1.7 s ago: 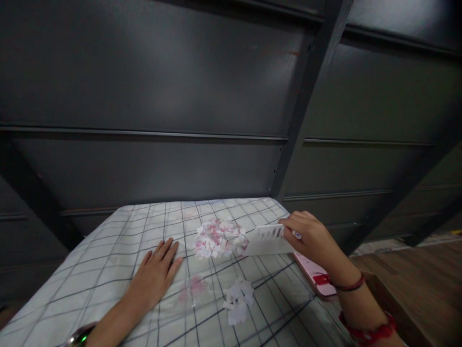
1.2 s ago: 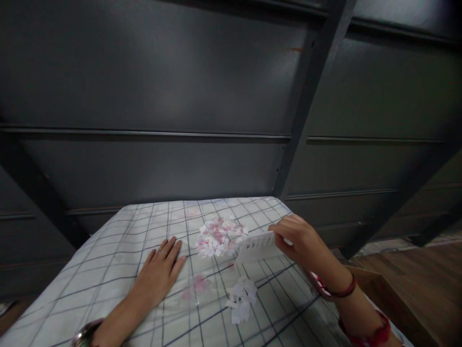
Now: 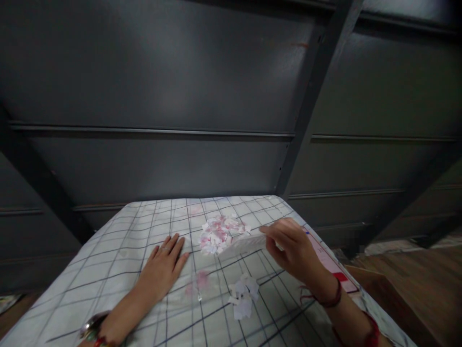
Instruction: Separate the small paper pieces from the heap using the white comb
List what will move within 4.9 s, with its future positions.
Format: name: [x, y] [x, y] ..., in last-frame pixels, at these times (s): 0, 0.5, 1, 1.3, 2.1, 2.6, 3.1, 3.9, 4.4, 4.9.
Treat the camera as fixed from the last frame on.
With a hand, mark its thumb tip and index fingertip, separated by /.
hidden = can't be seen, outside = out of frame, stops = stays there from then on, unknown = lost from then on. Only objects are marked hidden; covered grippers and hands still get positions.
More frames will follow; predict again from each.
white plastic comb: [246, 244] [274, 231] [269, 232] [271, 239] [265, 242] [264, 241] [266, 244] [260, 244] [253, 245] [253, 245]
small white paper scraps: hidden hidden hidden [244, 252] [239, 268] stops
left hand: [186, 255]/[184, 240] [185, 254]/[184, 240] [192, 257]/[202, 245] [193, 261]/[206, 253] [198, 266]/[212, 259] [198, 266]/[211, 260] stops
right hand: [269, 237]/[258, 236] [292, 221]/[288, 225] [291, 222]/[286, 227] [291, 226]/[286, 232] [286, 231]/[280, 235] [285, 230]/[280, 235] [286, 230]/[280, 236] [280, 232]/[274, 236] [276, 233]/[267, 236] [275, 234]/[268, 239]

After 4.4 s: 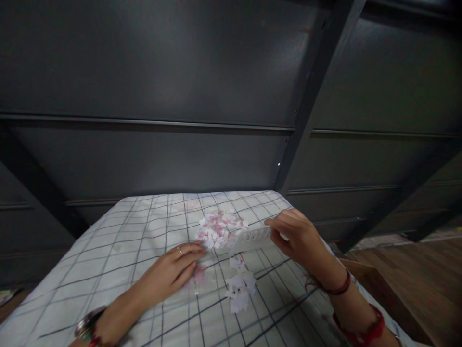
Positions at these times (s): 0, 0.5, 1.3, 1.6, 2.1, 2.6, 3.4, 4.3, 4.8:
white plastic comb: [250, 239] [250, 239] [258, 243] [264, 250] [251, 241] [253, 245] [258, 232] [260, 233] [262, 241]
left hand: [193, 262]/[207, 257] [194, 262]/[208, 258] [193, 264]/[206, 259] [193, 263]/[207, 259] [194, 262]/[207, 259] [193, 263]/[207, 259] [211, 295]/[235, 276] [216, 282]/[236, 259] [205, 272]/[220, 256]
right hand: [273, 227]/[265, 230] [273, 228]/[266, 233] [279, 229]/[272, 232] [281, 231]/[276, 236] [274, 229]/[266, 232] [274, 230]/[266, 233] [282, 223]/[274, 224] [282, 223]/[274, 225] [283, 226]/[274, 230]

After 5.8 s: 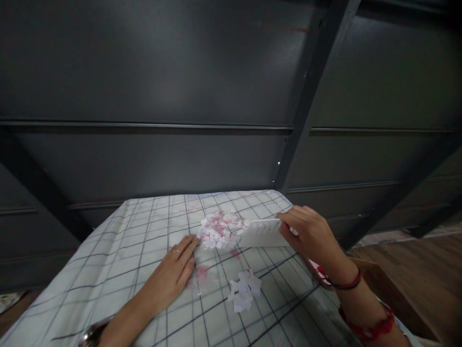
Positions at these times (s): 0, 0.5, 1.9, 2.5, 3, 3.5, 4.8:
white plastic comb: [262, 233] [250, 239] [231, 248] [232, 245] [242, 244] [247, 243] [248, 234]
right hand: [282, 223]/[278, 228] [273, 228]/[266, 231] [258, 241]/[247, 241] [257, 239]/[245, 236] [266, 234]/[256, 234] [272, 233]/[263, 233] [274, 226]/[265, 225]

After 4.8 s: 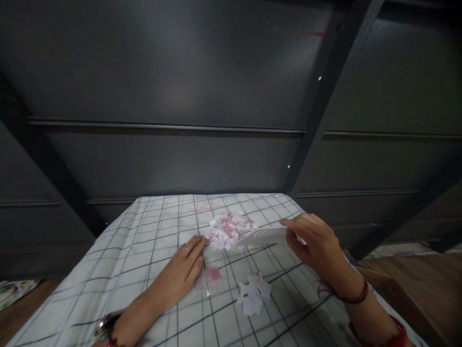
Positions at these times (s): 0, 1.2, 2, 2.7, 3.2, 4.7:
white plastic comb: [262, 236] [276, 236] [285, 239] [273, 233] [269, 235] [264, 241]
right hand: [289, 230]/[279, 227] [295, 225]/[290, 228] [306, 223]/[300, 228] [294, 225]/[287, 225] [292, 228]/[284, 230] [288, 233]/[279, 233]

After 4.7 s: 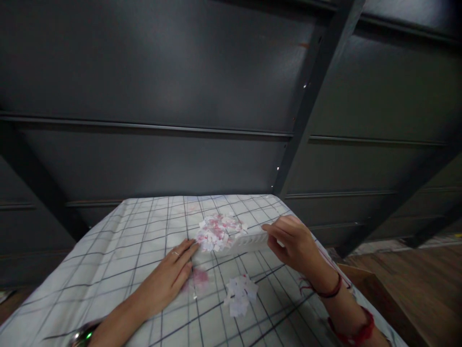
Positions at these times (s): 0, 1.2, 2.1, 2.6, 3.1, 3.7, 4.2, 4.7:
white plastic comb: [249, 242] [245, 246] [243, 244] [245, 245] [242, 243] [242, 241] [237, 244] [238, 244]
right hand: [272, 233]/[263, 234] [268, 237]/[258, 239] [265, 233]/[258, 235] [266, 235]/[258, 236] [263, 235]/[254, 235] [264, 233]/[256, 232] [261, 236]/[252, 235] [261, 236]/[252, 236]

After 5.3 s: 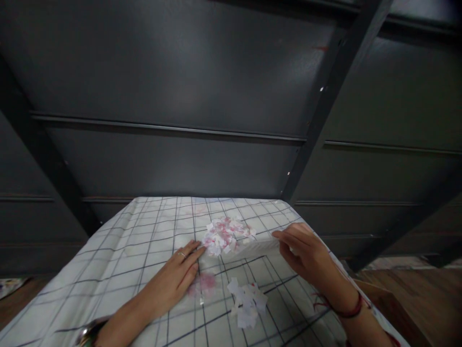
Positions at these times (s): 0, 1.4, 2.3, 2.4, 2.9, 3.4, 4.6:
white plastic comb: [258, 248] [259, 244] [266, 246] [266, 248] [264, 247] [279, 254] [278, 251]
right hand: [280, 243]/[271, 241] [283, 239]/[274, 236] [289, 237]/[280, 236] [290, 238]/[281, 237] [288, 239]/[279, 240] [301, 240]/[294, 244] [301, 237]/[293, 239]

